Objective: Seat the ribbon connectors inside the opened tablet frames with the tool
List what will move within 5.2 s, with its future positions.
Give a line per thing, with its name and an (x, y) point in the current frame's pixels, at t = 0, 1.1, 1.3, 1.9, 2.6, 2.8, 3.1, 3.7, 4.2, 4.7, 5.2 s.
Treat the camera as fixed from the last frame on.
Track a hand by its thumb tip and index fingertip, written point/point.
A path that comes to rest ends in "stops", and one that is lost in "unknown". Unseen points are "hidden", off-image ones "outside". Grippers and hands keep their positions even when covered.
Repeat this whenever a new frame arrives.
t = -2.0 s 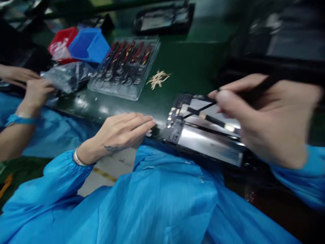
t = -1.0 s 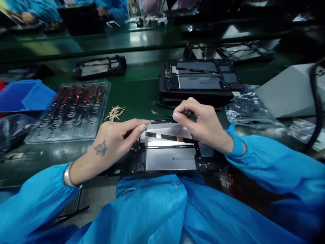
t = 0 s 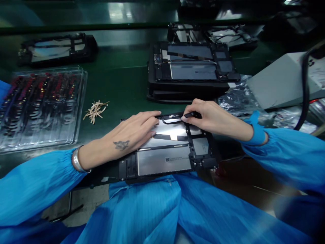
black tweezers: (192, 115) (194, 113) (192, 116) (190, 116) (200, 200) (178, 178) (183, 169) outside (257, 137) (247, 135) (219, 181)
opened tablet frame: (168, 147) (168, 147) (168, 147) (168, 147) (163, 147) (162, 147) (160, 147) hidden (202, 117) (197, 120) (153, 160)
black ribbon cable: (170, 121) (172, 119) (172, 120) (172, 120) (175, 123) (172, 120) (172, 116) hidden hidden hidden (162, 115)
left hand: (153, 133)/(157, 126) (154, 129)/(161, 123) (153, 129)/(163, 122) (153, 130)/(164, 122) (170, 114)/(169, 115) (170, 112)/(165, 116) (170, 108)/(171, 108) (194, 129)/(172, 121) (159, 97)/(147, 125) (158, 99)/(148, 123) (148, 117)/(152, 95)
right hand: (183, 118)/(185, 120) (183, 117)/(186, 119) (183, 119)/(186, 120) (184, 119)/(187, 121) (187, 226)/(153, 175) (169, 194)/(161, 154) (169, 179)/(157, 171) (291, 135)/outside (233, 123)/(233, 99) (225, 121)/(223, 99) (181, 185)/(162, 190)

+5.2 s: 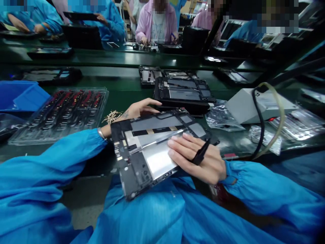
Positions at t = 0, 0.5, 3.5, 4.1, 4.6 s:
black tweezers: (201, 152) (183, 153) (249, 128) (247, 125) (251, 125)
opened tablet frame: (157, 148) (167, 147) (134, 75) stops
opened tablet frame: (151, 75) (151, 75) hidden (165, 144) (163, 144)
black ribbon cable: (165, 116) (171, 126) hidden hidden hidden
left hand: (155, 118)/(158, 106) (132, 133)/(132, 128) unknown
right hand: (178, 163)/(165, 161) (177, 165)/(168, 159) (242, 125)/(238, 124) (239, 122)/(235, 122) (243, 122)/(238, 123)

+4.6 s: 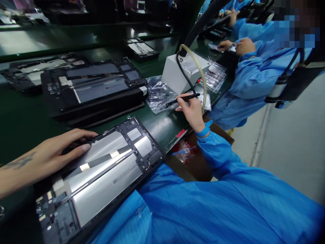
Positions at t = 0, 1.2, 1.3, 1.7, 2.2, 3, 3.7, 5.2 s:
black tweezers: (185, 98) (256, 130) (275, 140) (276, 124) (226, 125) (89, 128) (89, 127) (99, 123)
opened tablet frame: (102, 178) (112, 175) stops
left hand: (89, 143)/(96, 136) (194, 121)/(196, 123) (223, 121)/(230, 120) (276, 125)/(269, 112) (89, 143)/(93, 134) (75, 159)/(85, 152) (75, 158)/(86, 153) outside
right hand: (178, 98)/(176, 99) (236, 124)/(233, 120) (261, 129)/(263, 125) (284, 121)/(277, 122) (220, 109)/(210, 107) (77, 140)/(87, 139) (78, 140)/(88, 138) unknown

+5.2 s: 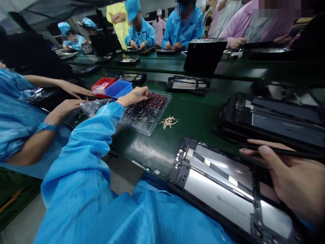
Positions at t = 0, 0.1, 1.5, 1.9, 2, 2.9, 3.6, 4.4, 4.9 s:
black tweezers: (283, 156) (285, 156) (231, 142) (235, 136) (234, 135) (268, 129) (269, 137) (268, 143) (267, 146)
black ribbon cable: hidden hidden (216, 138) (210, 130) (204, 121) (236, 129) (235, 137) (231, 141) (229, 144)
left hand: (147, 98)/(147, 97) (145, 98)/(146, 96) (211, 138)/(209, 138) (178, 108)/(178, 109) (173, 110)/(175, 111) (225, 141)/(222, 131) (242, 130)/(230, 132) (144, 176)/(148, 172) (221, 147)/(203, 148)

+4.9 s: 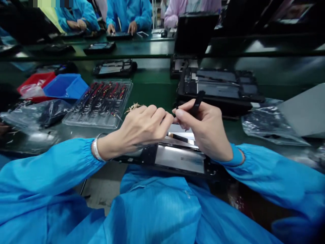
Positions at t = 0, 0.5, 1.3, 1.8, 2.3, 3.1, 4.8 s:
black tweezers: (197, 105) (188, 113) (215, 127) (214, 127) (213, 126) (212, 128) (204, 162)
opened tablet frame: (178, 150) (178, 150) (178, 150) (178, 150) (178, 150) (178, 150) (183, 139)
black ribbon cable: (174, 113) (165, 98) (190, 125) (192, 127) (192, 126) (194, 126) (200, 117)
left hand: (169, 117)/(158, 122) (167, 105)/(167, 113) (172, 121)/(175, 121) (175, 131)/(180, 128) (176, 132)/(179, 130) (175, 129)/(184, 127) (195, 114)/(195, 115)
right hand: (175, 110)/(177, 116) (170, 114)/(172, 120) (204, 128)/(204, 131) (205, 129)/(205, 132) (204, 128)/(205, 131) (204, 129)/(206, 132) (189, 173)/(181, 160)

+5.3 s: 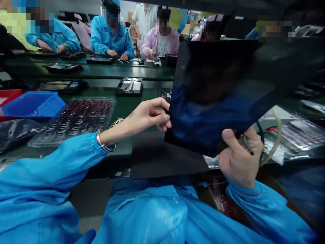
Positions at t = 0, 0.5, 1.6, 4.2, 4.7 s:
black tweezers: (246, 144) (223, 140) (237, 160) (191, 127) (269, 132)
opened tablet frame: (223, 91) (195, 121) (220, 100) (154, 86) (154, 86)
opened tablet frame: (131, 85) (131, 85) (131, 85) (111, 83) hidden
left hand: (175, 116)/(168, 114) (170, 108)/(160, 119) (171, 120)/(166, 115) (107, 81)/(103, 79) unknown
right hand: (222, 129)/(229, 124) (208, 132)/(206, 123) (204, 147)/(204, 130) (186, 137)/(182, 120) (253, 122)/(248, 121)

